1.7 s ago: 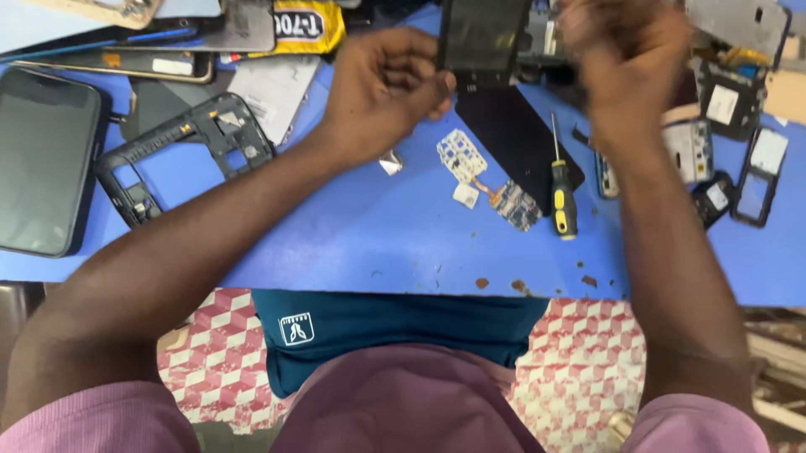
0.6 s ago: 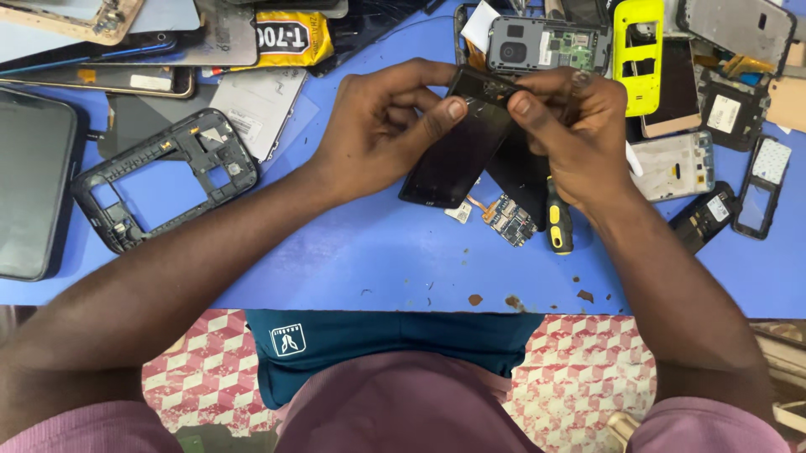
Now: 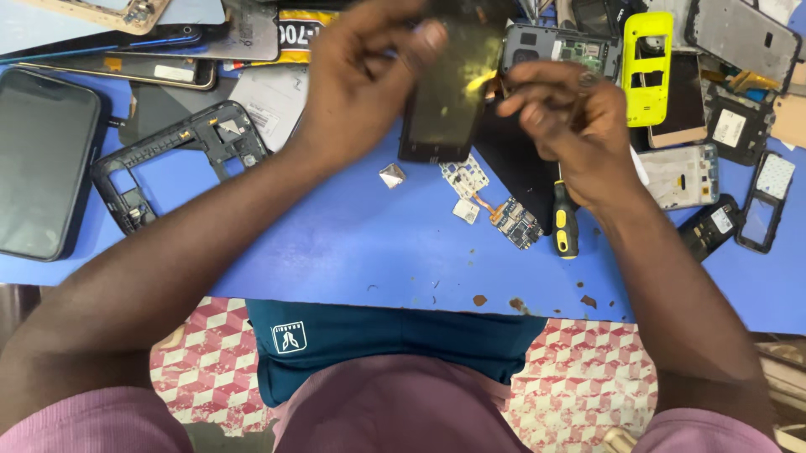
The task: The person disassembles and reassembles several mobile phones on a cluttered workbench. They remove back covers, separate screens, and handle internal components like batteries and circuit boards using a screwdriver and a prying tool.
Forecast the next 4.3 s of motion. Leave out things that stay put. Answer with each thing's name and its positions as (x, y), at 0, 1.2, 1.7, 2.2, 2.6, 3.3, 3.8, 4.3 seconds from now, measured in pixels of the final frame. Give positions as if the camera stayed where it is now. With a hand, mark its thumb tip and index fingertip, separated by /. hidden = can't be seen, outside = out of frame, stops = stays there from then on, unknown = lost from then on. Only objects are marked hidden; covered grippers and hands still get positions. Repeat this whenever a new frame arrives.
grey phone body with exposed green circuit board: (560, 53) (560, 53) (560, 53) (560, 53) (560, 53) (534, 12) (542, 6) outside
slim metal precision screwdriver: (586, 83) (603, 76) (597, 70) (602, 80) (658, 47) (651, 6) (645, 7) (638, 21)
right hand: (526, 116)/(518, 88) (529, 104)/(531, 99) (526, 91)/(535, 90) (529, 97)/(535, 92) (572, 57)/(583, 54) (591, 13)/(608, 13) (612, 1)/(611, 14) outside

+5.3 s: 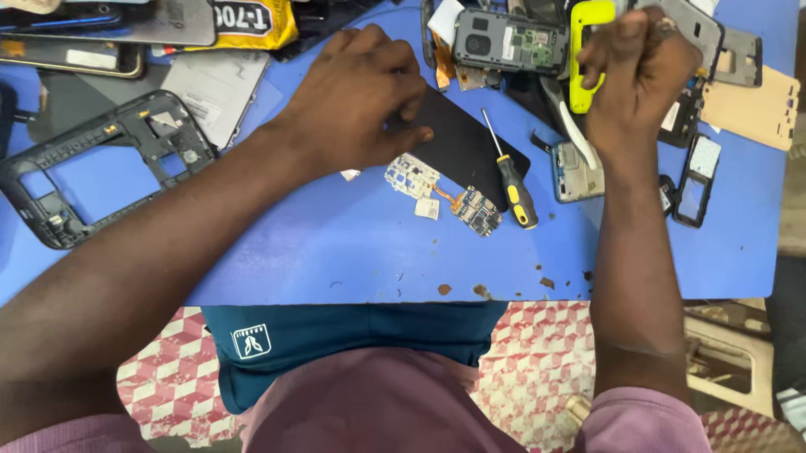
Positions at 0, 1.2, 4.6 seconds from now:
left hand: (422, 141)/(396, 120) (382, 116)/(413, 104) (360, 35)/(354, 32)
right hand: (625, 24)/(596, 63) (540, 79)/(562, 37) (686, 44)/(743, 37)

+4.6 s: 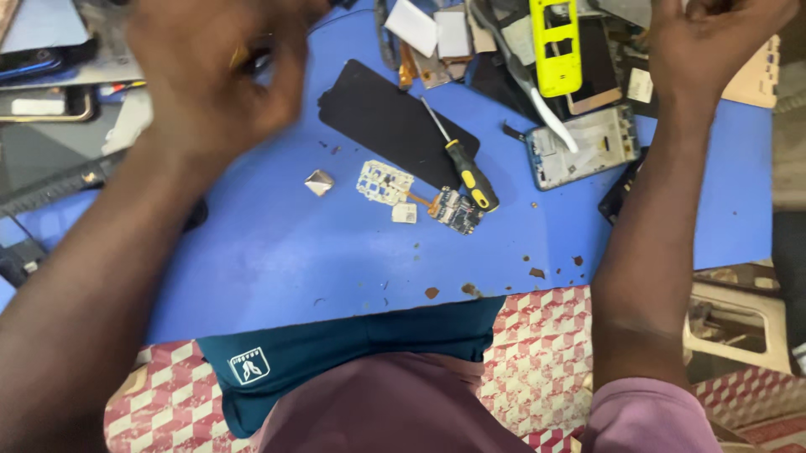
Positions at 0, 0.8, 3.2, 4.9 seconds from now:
left hand: (283, 39)/(272, 38) (344, 112)/(364, 109) (349, 73)/(334, 82) (338, 59)/(319, 74)
right hand: outside (507, 102)/(514, 62) (676, 3)/outside unknown

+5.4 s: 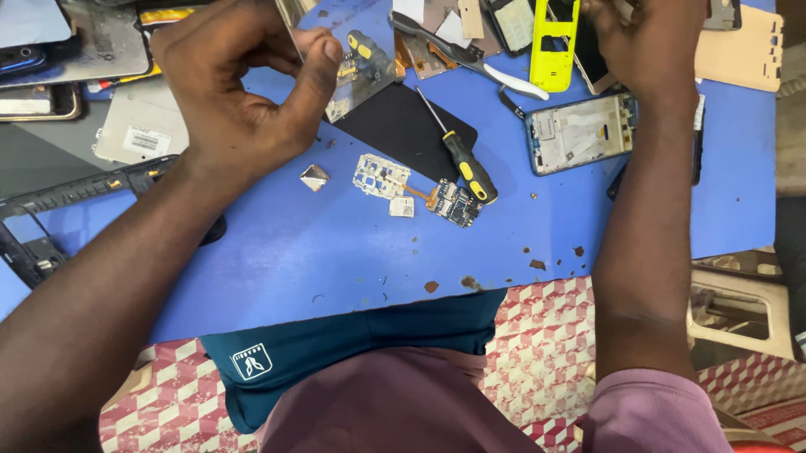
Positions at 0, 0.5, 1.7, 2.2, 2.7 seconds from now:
mirror-backed display panel: (346, 50) (334, 36) (345, 50) (331, 54) (324, 52)
left hand: (322, 37)/(300, 57) (290, 18)/(287, 26) (295, 34)/(289, 37) (280, 38)/(264, 36) (290, 15)/(280, 47)

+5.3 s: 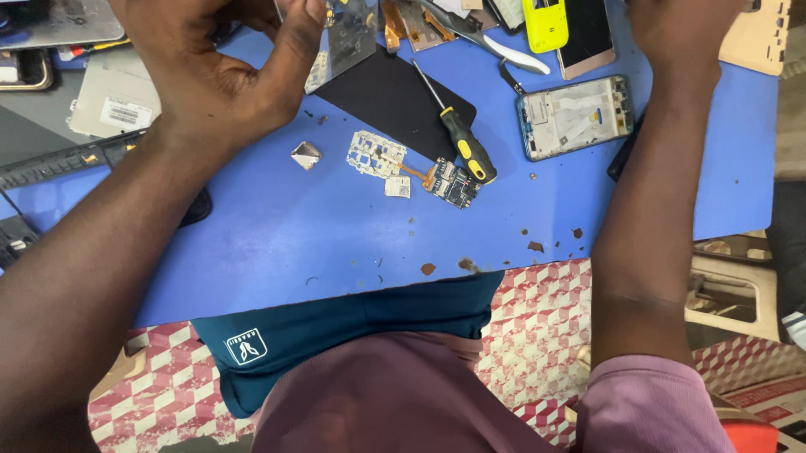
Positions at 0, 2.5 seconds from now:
mirror-backed display panel: (338, 31) outside
left hand: (302, 6)/(301, 21) outside

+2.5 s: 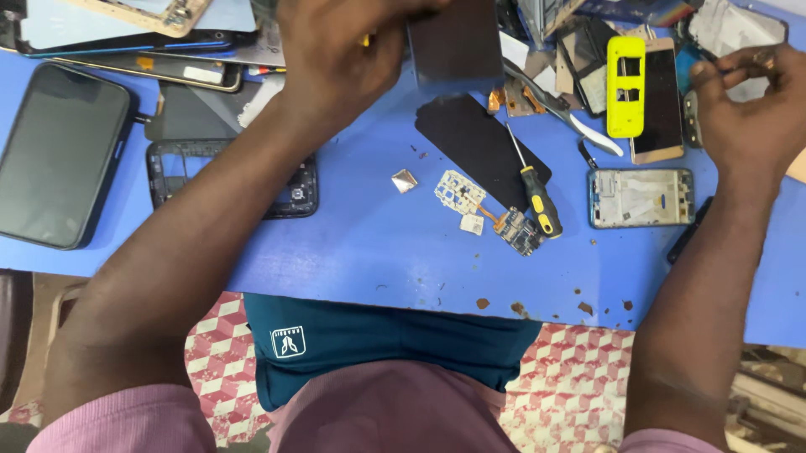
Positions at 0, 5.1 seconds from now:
neon yellow phone housing: (626, 87) (600, 84)
right hand: (706, 89)/(728, 80) (570, 124)/(608, 76)

